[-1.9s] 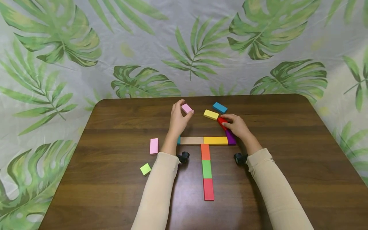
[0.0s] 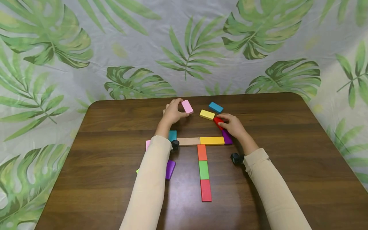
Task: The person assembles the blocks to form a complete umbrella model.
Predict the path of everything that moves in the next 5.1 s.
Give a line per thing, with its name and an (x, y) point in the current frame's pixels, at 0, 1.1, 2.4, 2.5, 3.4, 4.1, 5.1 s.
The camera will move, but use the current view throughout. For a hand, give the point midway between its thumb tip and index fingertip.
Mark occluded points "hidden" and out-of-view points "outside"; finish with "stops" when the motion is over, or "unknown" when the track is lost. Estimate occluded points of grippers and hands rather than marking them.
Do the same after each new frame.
pink rectangular block: (187, 107) (177, 120) (175, 122) (175, 122) hidden (175, 123) (175, 123)
left hand: (189, 108) (179, 120) stops

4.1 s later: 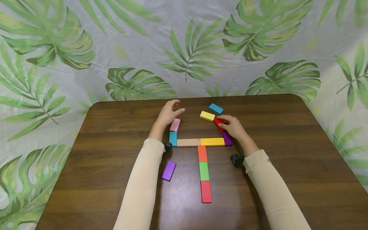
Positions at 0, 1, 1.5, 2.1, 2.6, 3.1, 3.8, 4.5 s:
blue rectangular block: (216, 109) (217, 109) (217, 109) (199, 106) (195, 109) (195, 109) (192, 112) (197, 126)
left hand: (185, 105) (214, 107) (215, 109) (200, 108) (197, 109) (195, 105) (196, 110) (201, 125)

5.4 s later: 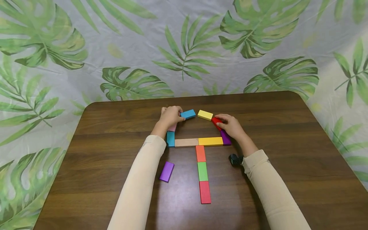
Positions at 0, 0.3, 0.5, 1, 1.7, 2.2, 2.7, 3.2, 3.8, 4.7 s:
left hand: (187, 116) (186, 116) (186, 116) (186, 117) (187, 117) (187, 117) (189, 116) (203, 111) (200, 114) (199, 114)

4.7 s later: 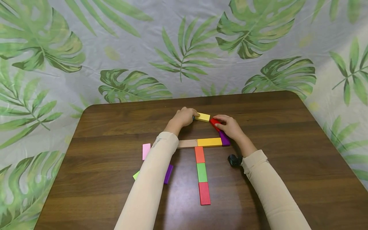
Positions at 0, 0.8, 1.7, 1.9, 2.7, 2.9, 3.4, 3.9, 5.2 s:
violet rectangular block: (168, 174) (168, 174) (168, 174) (168, 174) (166, 173) (166, 173) (178, 182) (189, 203) (200, 216)
left hand: (198, 115) (192, 108) (173, 137) (171, 153) (169, 173) (170, 173) (180, 183) (192, 204) (201, 218)
right hand: (216, 121) (216, 121) (216, 120) (217, 120) (222, 129) stops

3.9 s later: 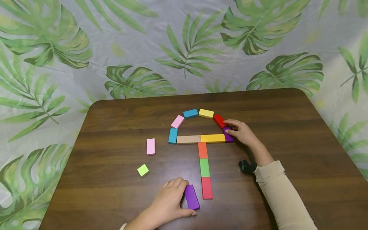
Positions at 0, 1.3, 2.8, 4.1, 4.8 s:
violet rectangular block: (191, 197) (202, 210) (202, 213) (204, 213) (205, 212)
left hand: (194, 198) (203, 212) (203, 210) (207, 211) (208, 214)
right hand: (226, 126) (226, 125) (215, 174) (210, 184) (209, 187)

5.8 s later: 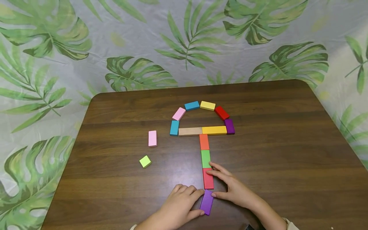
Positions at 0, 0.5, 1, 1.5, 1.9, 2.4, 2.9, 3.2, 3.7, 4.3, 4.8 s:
pink rectangular block: (152, 138) (152, 138) (152, 138) (152, 138) (152, 138) (152, 138) (152, 138) (156, 141) (164, 149) (181, 182) (188, 196)
left hand: (207, 202) (207, 206) (205, 204) (174, 159) (156, 141) (155, 138) (156, 138) (159, 141) (167, 151) (184, 182) (191, 197)

